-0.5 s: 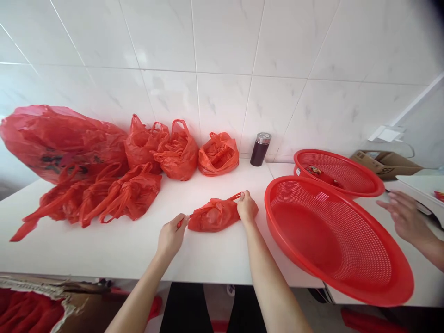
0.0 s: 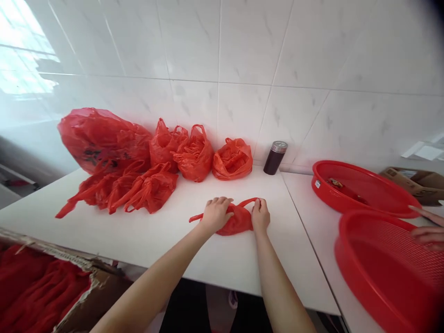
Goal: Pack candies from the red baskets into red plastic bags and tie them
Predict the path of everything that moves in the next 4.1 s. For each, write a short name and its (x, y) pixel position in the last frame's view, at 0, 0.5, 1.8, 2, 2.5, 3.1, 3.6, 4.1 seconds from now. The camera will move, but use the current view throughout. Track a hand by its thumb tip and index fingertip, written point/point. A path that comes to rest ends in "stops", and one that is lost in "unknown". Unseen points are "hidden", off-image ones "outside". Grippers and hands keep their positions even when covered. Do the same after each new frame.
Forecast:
red plastic bag: (234, 220) (175, 191) (164, 193) stops
red plastic bag: hidden hidden hidden hidden (239, 161) (251, 217) (244, 225) (242, 232)
left hand: (228, 211)/(230, 203) (177, 181)/(176, 179) (196, 194)/(197, 194) (196, 194)/(197, 194) (237, 180)/(231, 163) (228, 184)/(228, 186) (218, 220)/(211, 202) (213, 241)/(212, 207)
right hand: (258, 201)/(255, 202) (255, 203)/(257, 201) (234, 154)/(232, 153) (249, 140)/(246, 137) (242, 158)/(238, 154) (280, 212)/(278, 211) (289, 256)/(289, 258) (251, 245)/(238, 235)

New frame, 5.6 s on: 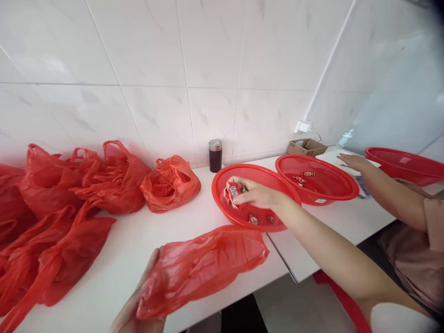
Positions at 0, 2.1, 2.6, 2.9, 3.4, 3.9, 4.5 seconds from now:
red plastic bag: (201, 268) hidden hidden hidden (186, 276) (169, 285) (131, 323)
handful of wrapped candies: (234, 193) (205, 257) (205, 257) (205, 257) (205, 257) (205, 257) hidden
handful of red wrapped candies: (262, 219) (255, 215) (253, 213) (251, 210) (195, 249) (177, 267) hidden
right hand: (229, 208)/(224, 198) (255, 227)/(253, 209) (255, 223)/(248, 211) (246, 215)/(244, 212) (191, 263)/(185, 251) (233, 261)/(234, 247) (213, 217)/(214, 209)

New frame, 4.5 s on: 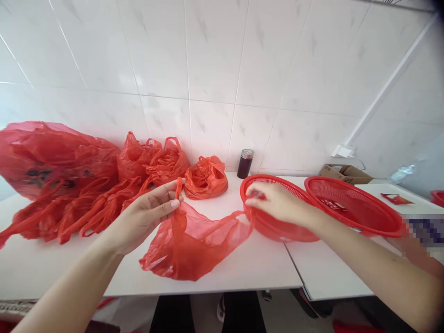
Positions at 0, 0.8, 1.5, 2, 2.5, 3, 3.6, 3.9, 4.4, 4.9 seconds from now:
red plastic bag: (192, 244) (191, 231) (203, 211) (198, 239) (194, 229) (204, 259) (186, 248) (193, 252) (197, 245) (196, 245)
left hand: (179, 200)/(185, 183) (150, 198)/(151, 185) (175, 193)/(181, 182) (208, 185)/(208, 204) (205, 220)/(208, 222) (192, 227)/(205, 216) (163, 239)/(167, 252) (170, 238)/(173, 252) (175, 243)/(179, 241) (172, 245)/(176, 244)
right hand: (248, 200)/(248, 197) (231, 187)/(231, 193) (227, 177)/(224, 178) (209, 191)/(205, 181) (215, 201)/(208, 195) (206, 218)/(201, 225) (209, 219)/(205, 222) (211, 217)/(208, 220) (219, 216)/(215, 218) (222, 216)/(218, 217)

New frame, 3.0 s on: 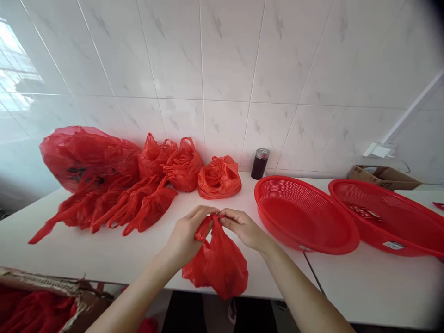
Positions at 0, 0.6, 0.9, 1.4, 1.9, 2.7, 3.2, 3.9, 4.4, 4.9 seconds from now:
red plastic bag: (217, 259) (200, 246) (207, 250) (211, 244) (210, 243) (215, 241) (170, 203) (162, 207) stops
red plastic basket: (388, 219) (388, 219) (388, 219) (388, 219) (388, 219) (388, 219) (388, 219) (401, 214) (368, 188) (293, 202)
left hand: (206, 227)/(219, 216) (179, 235)/(182, 249) (185, 236)/(187, 248) (189, 240)/(194, 238) (187, 242)/(190, 241) (209, 227)/(208, 225) (173, 198)/(169, 191) (230, 235)/(227, 228) (279, 217)/(280, 213) (230, 218)/(232, 215)
right hand: (220, 220)/(215, 225) (223, 219)/(219, 222) (225, 217)/(222, 220) (232, 216)/(229, 218) (236, 217)/(232, 217) (239, 212)/(237, 212) (234, 217)/(233, 214) (402, 231)/(413, 235) (431, 248)/(437, 244) (343, 251)/(341, 245)

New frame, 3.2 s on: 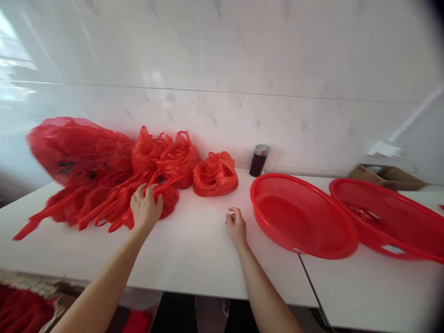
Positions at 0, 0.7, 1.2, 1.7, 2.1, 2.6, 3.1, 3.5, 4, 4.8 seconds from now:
red plastic bag: (162, 201) (154, 205) stops
red plastic bag: hidden hidden hidden hidden hidden hidden (218, 167) (230, 205) (220, 250) (223, 272)
red plastic basket: (390, 220) (409, 218) (387, 191) (298, 204) (270, 199) (285, 208) stops
left hand: (162, 196)/(159, 188) (221, 236)/(219, 228) (274, 219)/(275, 214) (223, 218)/(226, 215) (206, 220)/(207, 215) (210, 185)/(210, 183) (220, 165)/(218, 164) (219, 212)/(220, 216) (192, 261)/(197, 257) (177, 248)/(179, 249)
right hand: (227, 217)/(226, 214) (402, 235)/(414, 240) (438, 262)/outside (340, 260)/(337, 253) (315, 252)/(319, 247) (298, 244)/(302, 239) (283, 254)/(291, 242) (246, 234)/(238, 228) (281, 230)/(270, 232) (326, 236)/(312, 240)

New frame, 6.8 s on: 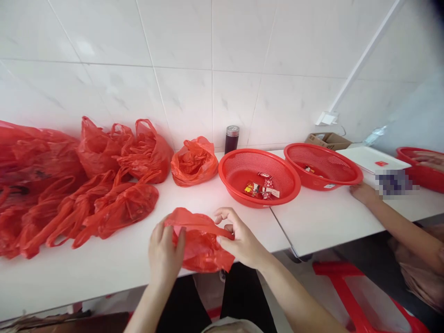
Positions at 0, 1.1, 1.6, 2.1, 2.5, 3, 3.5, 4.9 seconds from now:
red plastic bag: (199, 243) hidden (219, 224) (206, 230) (210, 232) (209, 232) (207, 232) (199, 234)
handful of red, yellow and white candies: (259, 191) (254, 193) (254, 177) (216, 223) (212, 221) (212, 221) (212, 221) hidden
red and white candy packets: (265, 178) (265, 178) (265, 178) (265, 178) (265, 178) (265, 172) (251, 168) hidden
right hand: (221, 240)/(211, 222) (266, 201)/(248, 192) (255, 176)/(250, 168) (223, 239)/(212, 210) (246, 189)/(239, 178) (263, 182)/(263, 178) (245, 174)/(241, 168) (257, 179)/(277, 182)

